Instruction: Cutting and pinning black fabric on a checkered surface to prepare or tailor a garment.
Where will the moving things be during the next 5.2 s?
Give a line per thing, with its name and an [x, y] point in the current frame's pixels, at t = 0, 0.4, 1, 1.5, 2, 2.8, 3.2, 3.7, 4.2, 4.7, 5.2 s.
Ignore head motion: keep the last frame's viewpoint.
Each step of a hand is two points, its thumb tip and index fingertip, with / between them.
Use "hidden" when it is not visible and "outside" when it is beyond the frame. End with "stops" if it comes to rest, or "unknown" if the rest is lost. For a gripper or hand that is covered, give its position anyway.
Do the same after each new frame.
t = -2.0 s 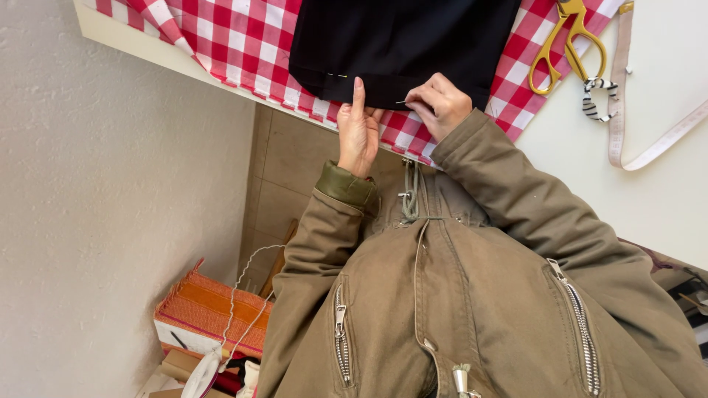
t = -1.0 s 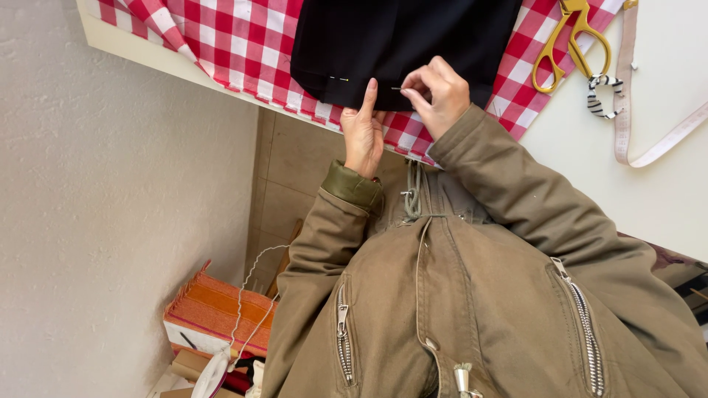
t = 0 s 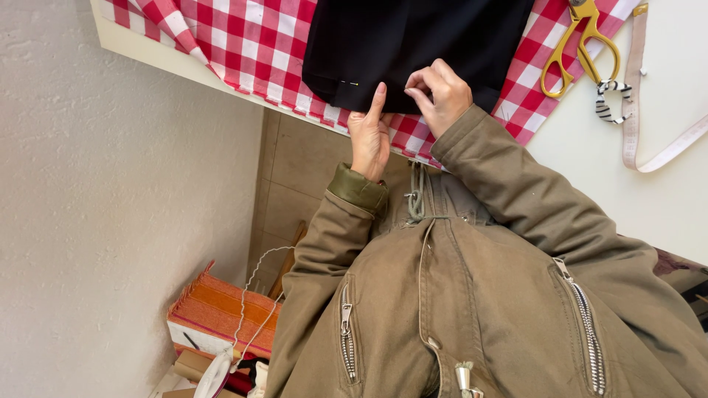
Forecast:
black fabric garment: [414, 51] [412, 51] [402, 54] [390, 53] [397, 51] [389, 53] stops
sewing pin: hidden hidden hidden hidden hidden hidden hidden hidden [510, 125] [507, 105] [462, 96]
left hand: [380, 90]/[382, 83] [383, 90]/[382, 80] [342, 86]/[336, 77] [361, 108]/[353, 101] [430, 102]/[430, 105] [428, 101]/[429, 106] [428, 101]/[428, 108] [428, 102]/[430, 104] [428, 101]/[430, 106] [427, 96]/[434, 94] [425, 95]/[437, 92]
right hand: [408, 90]/[412, 84] [408, 92]/[411, 84] [480, 115]/[475, 105] [522, 118]/[530, 113] [508, 119]/[515, 117] [522, 115]/[534, 113] [509, 128]/[520, 121] [510, 115]/[517, 112] [516, 122]/[520, 102] [515, 105]/[519, 100] [467, 99]/[475, 93]

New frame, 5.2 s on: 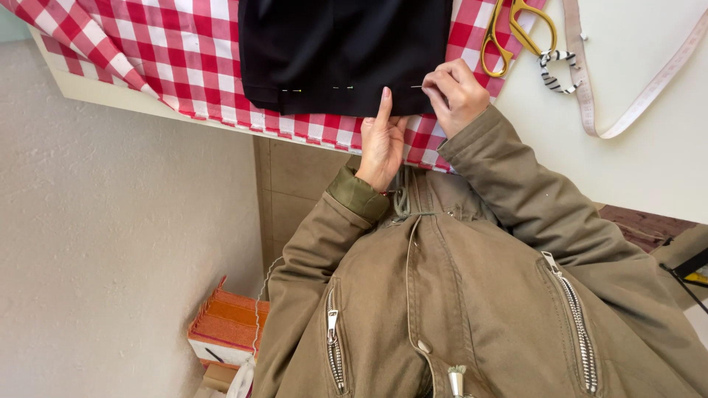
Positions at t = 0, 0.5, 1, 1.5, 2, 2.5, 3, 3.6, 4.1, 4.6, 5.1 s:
black fabric garment: [343, 55] [347, 55] [352, 55] [350, 56] [352, 55] [357, 53] [361, 55] [361, 53] [366, 56] stops
left hand: [384, 91]/[397, 87] [387, 94]/[402, 94] [392, 99]/[401, 94] [394, 96]/[399, 90] [355, 93]/[359, 85] [298, 96]/[291, 85] [292, 96]/[291, 86] [287, 94]/[288, 84] [278, 93]/[280, 80] [295, 96]/[288, 88] [444, 147]/[450, 102]
right hand: [424, 89]/[429, 83] [430, 88]/[429, 83] [426, 89]/[426, 83] [427, 90]/[426, 83] [443, 87]/[436, 80] [465, 87]/[465, 77] [450, 88]/[446, 84] [452, 98]/[450, 86] [458, 96]/[459, 96] [460, 93]/[467, 97] [459, 91]/[470, 94]

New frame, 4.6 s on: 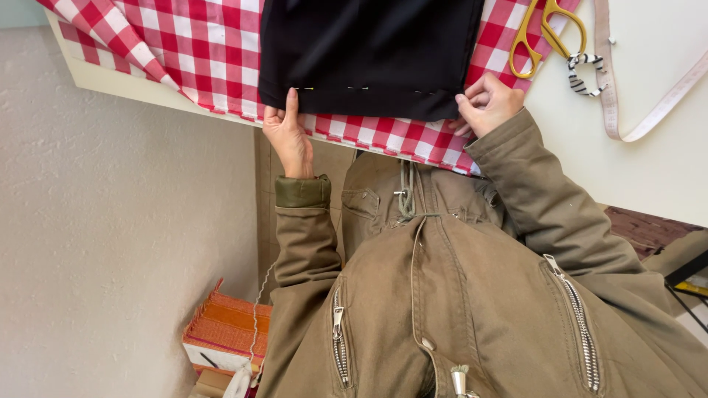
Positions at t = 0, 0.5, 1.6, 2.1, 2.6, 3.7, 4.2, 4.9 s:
black fabric garment: [367, 59] [369, 56] [360, 61] [352, 61] [361, 61] [361, 62] [362, 63] [368, 63]
sewing pin: [425, 92] hidden [422, 101] hidden hidden hidden hidden [407, 99]
left hand: [292, 94]/[285, 85] [443, 149]/[450, 104] [411, 101]/[405, 89] [422, 106]/[416, 87] [416, 101]/[402, 97] [401, 97]/[400, 85] [403, 96]/[401, 82] [401, 97]/[400, 79]
right hand: [460, 94]/[467, 99] [459, 92]/[470, 96] [433, 102]/[437, 97] [480, 93]/[485, 91] [441, 116]/[444, 99] [501, 93]/[508, 88] [491, 91]/[498, 86] [421, 97]/[418, 89]

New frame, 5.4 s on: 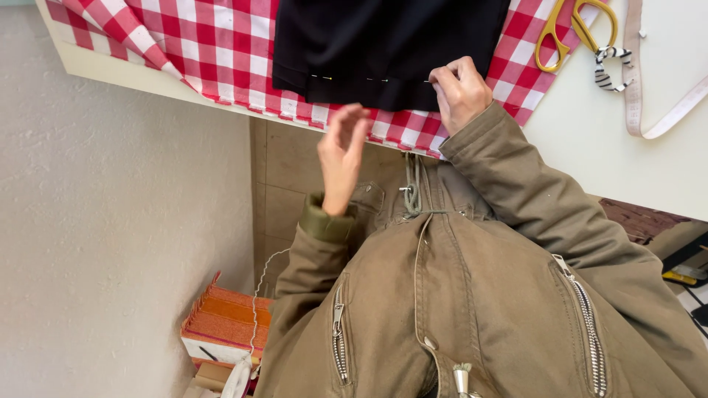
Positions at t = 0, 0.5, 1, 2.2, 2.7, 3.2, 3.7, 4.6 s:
left hand: [364, 124]/[361, 106] [395, 109]/[395, 94] [407, 94]/[403, 85] [400, 93]/[391, 81] [402, 93]/[394, 83] [404, 94]/[399, 83] stops
right hand: [438, 84]/[435, 77] [430, 86]/[432, 80] [431, 86]/[433, 79] [431, 89]/[433, 79] [444, 90]/[437, 86] [438, 90]/[438, 89] [441, 92]/[440, 91] [431, 92]/[445, 90]

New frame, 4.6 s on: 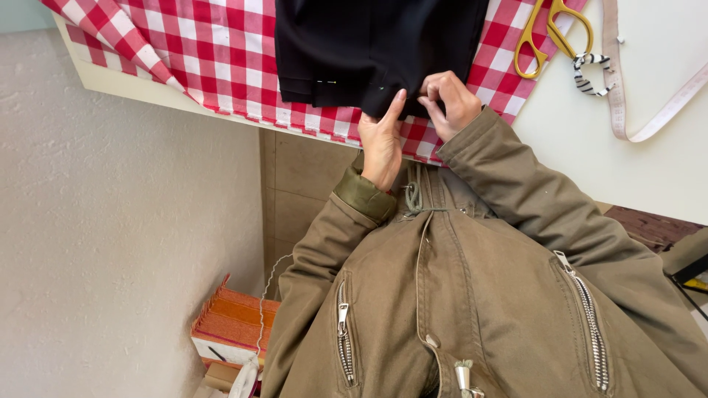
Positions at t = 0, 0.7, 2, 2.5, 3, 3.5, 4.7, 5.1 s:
black fabric garment: [378, 54] [393, 56] [427, 53] [419, 61] [404, 65] stops
sewing pin: hidden hidden [418, 95] [492, 80] [477, 80] [474, 82] [412, 92] [522, 88]
left hand: [400, 97]/[392, 84] [359, 97]/[348, 83] [355, 95]/[351, 82] [298, 105]/[277, 98] [338, 89]/[320, 82] [310, 50]/[299, 53] [343, 96]/[330, 86] [344, 93]/[329, 82]
right hand: [423, 97]/[436, 95] [406, 110]/[409, 104] [426, 100]/[430, 102] [497, 84]/[500, 88] [481, 84]/[486, 88] [479, 87]/[483, 89] [420, 94]/[424, 95] [527, 84]/[531, 87]

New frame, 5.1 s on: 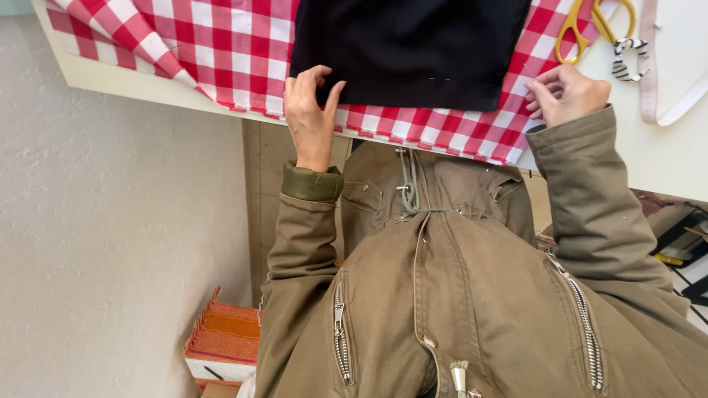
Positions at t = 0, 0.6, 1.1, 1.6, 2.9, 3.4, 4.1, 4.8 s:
black fabric garment: [406, 52] [407, 59] [411, 62] [414, 59] [422, 51] [425, 52] [426, 51] [431, 52]
sewing pin: [527, 82] hidden hidden [389, 94] [397, 85] [399, 89] stops
left hand: [341, 83]/[326, 70] [340, 83]/[329, 80] [345, 84]/[333, 81] [345, 87]/[334, 83] [366, 83]/[355, 79] [368, 83]/[365, 85] [370, 85]/[367, 83] [374, 87]/[371, 83]
right hand: [532, 78]/[537, 82] [556, 83]/[559, 88] [545, 84]/[545, 83] [400, 96]/[400, 90] [407, 89]/[410, 86] [408, 91]/[410, 87] [411, 86]/[415, 83] [409, 85]/[410, 82]

